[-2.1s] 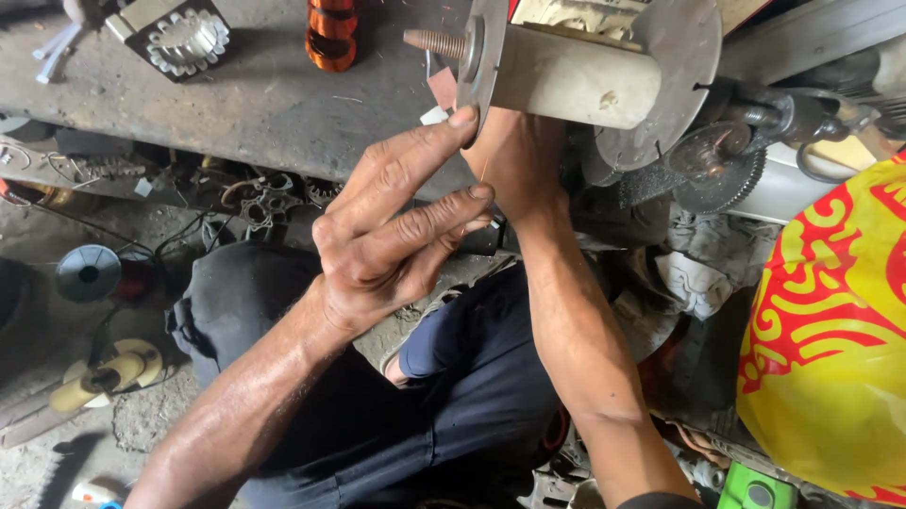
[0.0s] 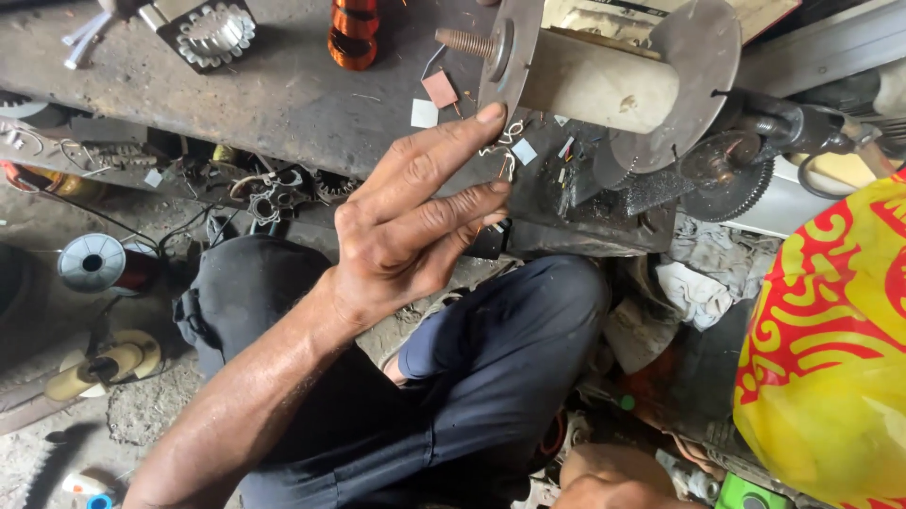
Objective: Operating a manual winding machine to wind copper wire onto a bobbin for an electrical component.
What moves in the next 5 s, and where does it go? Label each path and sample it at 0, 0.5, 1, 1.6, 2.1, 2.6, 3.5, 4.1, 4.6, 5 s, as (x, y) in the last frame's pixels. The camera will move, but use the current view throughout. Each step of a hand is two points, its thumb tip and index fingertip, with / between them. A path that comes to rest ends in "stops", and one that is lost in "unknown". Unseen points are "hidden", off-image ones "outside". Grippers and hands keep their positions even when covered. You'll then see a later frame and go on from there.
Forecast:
cream bobbin with metal end discs: (602, 82) (592, 81) (601, 86) (602, 88) (603, 88) (609, 80) (599, 79) (595, 79) (565, 79) (561, 77)
thin copper wire strand: (505, 175) (494, 177) (503, 185) (514, 232) (526, 222) (562, 201) (544, 147) (546, 126) (515, 152) (511, 151)
left hand: (502, 212)/(507, 187) (491, 215)/(498, 189) (500, 220)/(507, 191) (501, 234)/(513, 203) (497, 218)/(511, 211) (522, 259)/(534, 230) (503, 247)/(513, 221) (502, 229)/(509, 202) stops

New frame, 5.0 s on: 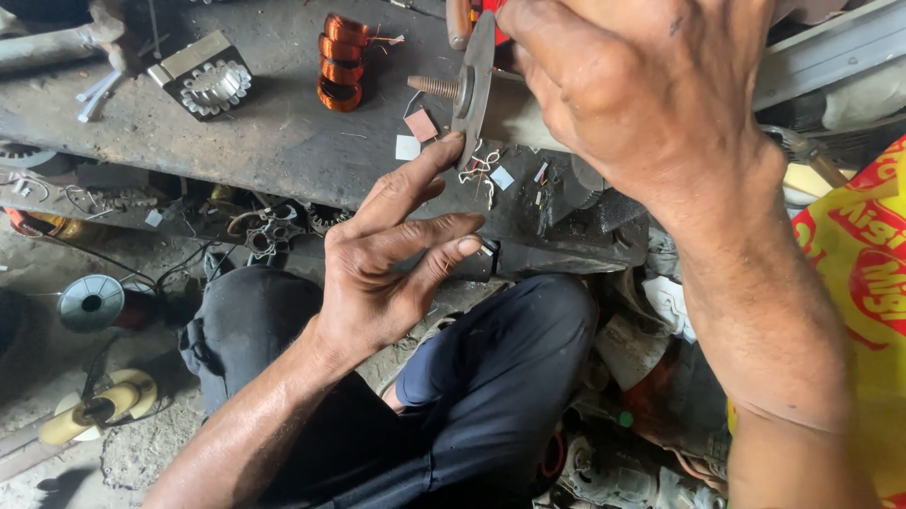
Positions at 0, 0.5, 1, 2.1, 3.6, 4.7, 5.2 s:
cream bobbin with metal end discs: (524, 113) (525, 113) (562, 115) (546, 103) (564, 104) (564, 113) (573, 110)
metal crank with black handle: (818, 161) (818, 161) hidden (757, 147) (730, 191) (808, 230) (767, 254)
thin copper wire strand: (487, 177) (486, 176) (491, 193) (482, 216) (479, 224) (473, 203) (473, 198)
left hand: (477, 244)/(484, 223) (478, 246)/(485, 221) (483, 247)/(489, 222) (473, 259)/(478, 247) (465, 269)/(431, 242) (455, 244)/(464, 246) (456, 233)/(463, 240)
right hand: (539, 2)/(541, 46) outside/(491, 13) unknown

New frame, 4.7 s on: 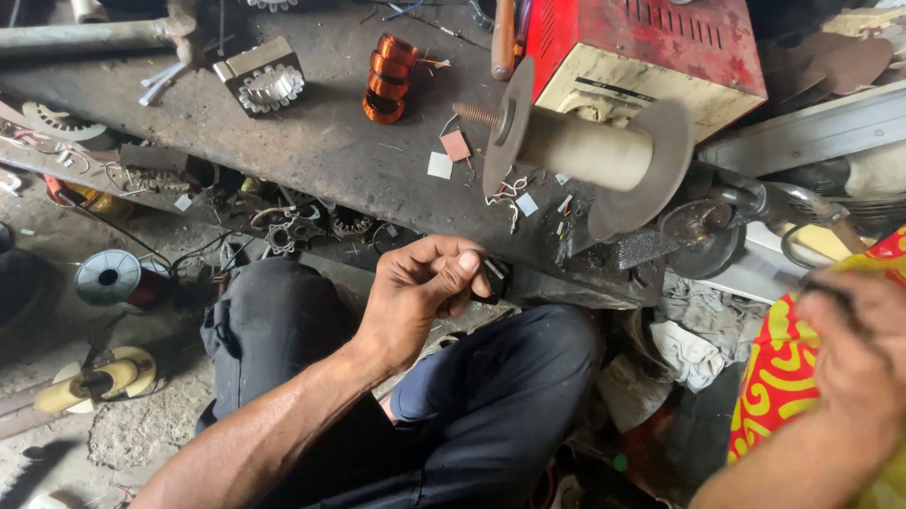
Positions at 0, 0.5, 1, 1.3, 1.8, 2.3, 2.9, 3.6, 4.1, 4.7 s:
metal crank with black handle: (821, 290) (778, 309) (829, 253) (745, 301) (829, 213) (741, 268) (788, 206) (791, 208) (718, 287) (780, 216)
left hand: (473, 260)/(481, 263) (476, 250)/(481, 257) (472, 247)/(480, 252) (473, 244)/(479, 252) (470, 244)/(478, 247) stops
right hand: (804, 293)/(816, 267) (767, 315)/(759, 284) (802, 274)/(797, 243) (749, 307)/(736, 279) (804, 239)/(805, 215) (732, 279)/(719, 268) (783, 228)/(783, 216) (778, 229)/(783, 217) (726, 300)/(717, 284) (749, 244)/(755, 219)

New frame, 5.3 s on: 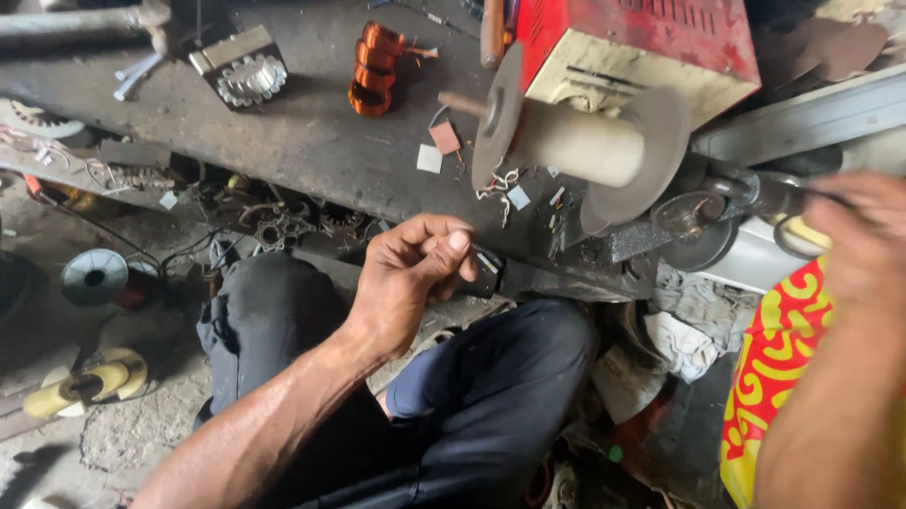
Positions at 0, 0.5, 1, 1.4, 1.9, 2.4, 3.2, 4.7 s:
metal crank with black handle: (824, 198) (726, 259) (827, 236) (780, 192) (723, 284) (802, 194) (771, 204) (728, 289)
right hand: (808, 222)/(794, 198) (726, 276)/(714, 255) (790, 262)/(777, 240) (767, 217)/(765, 198) (736, 297)/(725, 277) (787, 221)/(788, 190) (729, 230)/(743, 216) (734, 291)/(737, 301)

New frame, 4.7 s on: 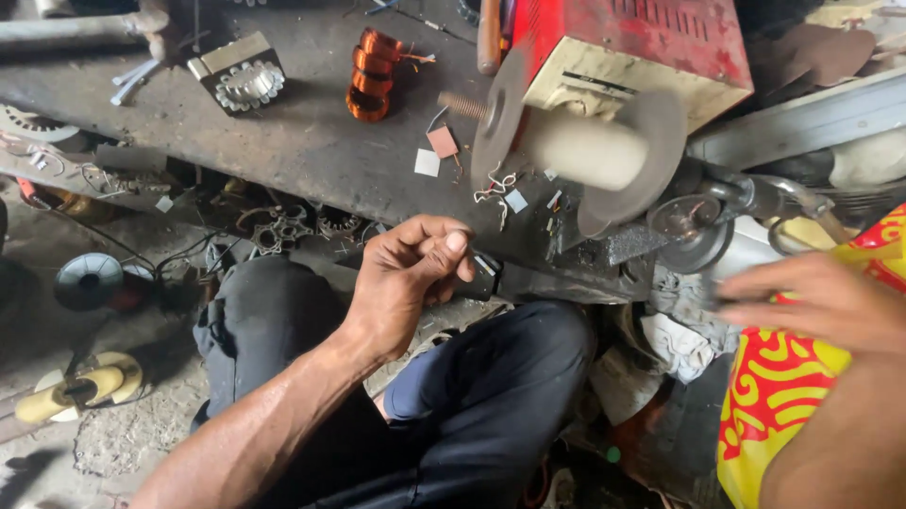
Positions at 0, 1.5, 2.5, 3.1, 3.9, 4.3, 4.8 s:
cream bobbin with metal end discs: (580, 146) (574, 142) (549, 139) (571, 146) stops
metal crank with black handle: (725, 293) (823, 233) (795, 277) (704, 279) (788, 278) (821, 227) (754, 223)
right hand: (731, 295)/(733, 304) (783, 263)/(777, 243) (770, 288)/(762, 258) (722, 287)/(719, 283) (775, 287)/(760, 259) (786, 261)/(777, 235) (723, 230)/(718, 228)

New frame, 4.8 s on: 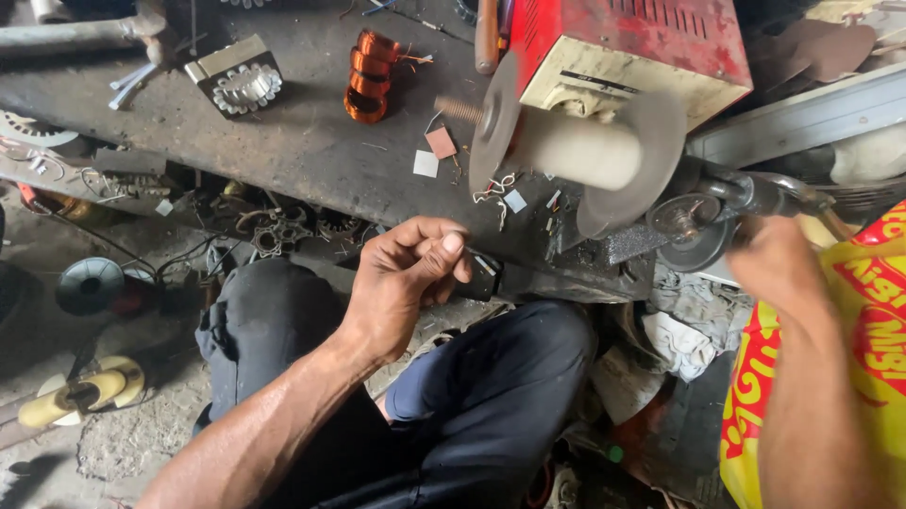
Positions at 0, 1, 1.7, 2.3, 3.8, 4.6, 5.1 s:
cream bobbin with metal end discs: (576, 146) (566, 136) (571, 138) (557, 138) (569, 137) (575, 139) (586, 134)
metal crank with black handle: (757, 226) (717, 271) (711, 278) (755, 287) stops
thin copper wire strand: (474, 209) (471, 235) (470, 233) (462, 268) (446, 284) (461, 279) (469, 264)
left hand: (458, 241)/(464, 240) (462, 272)/(464, 286) (459, 270)/(462, 279) (450, 332)/(454, 335) (416, 346)/(420, 343) (430, 307)/(457, 317) (438, 295)/(467, 295)
right hand: (725, 233)/(721, 230) (685, 283)/(694, 253) (684, 283)/(697, 289) (581, 327)/(570, 332) (462, 376)/(446, 362) (442, 375)/(434, 383) (448, 374)/(445, 371)

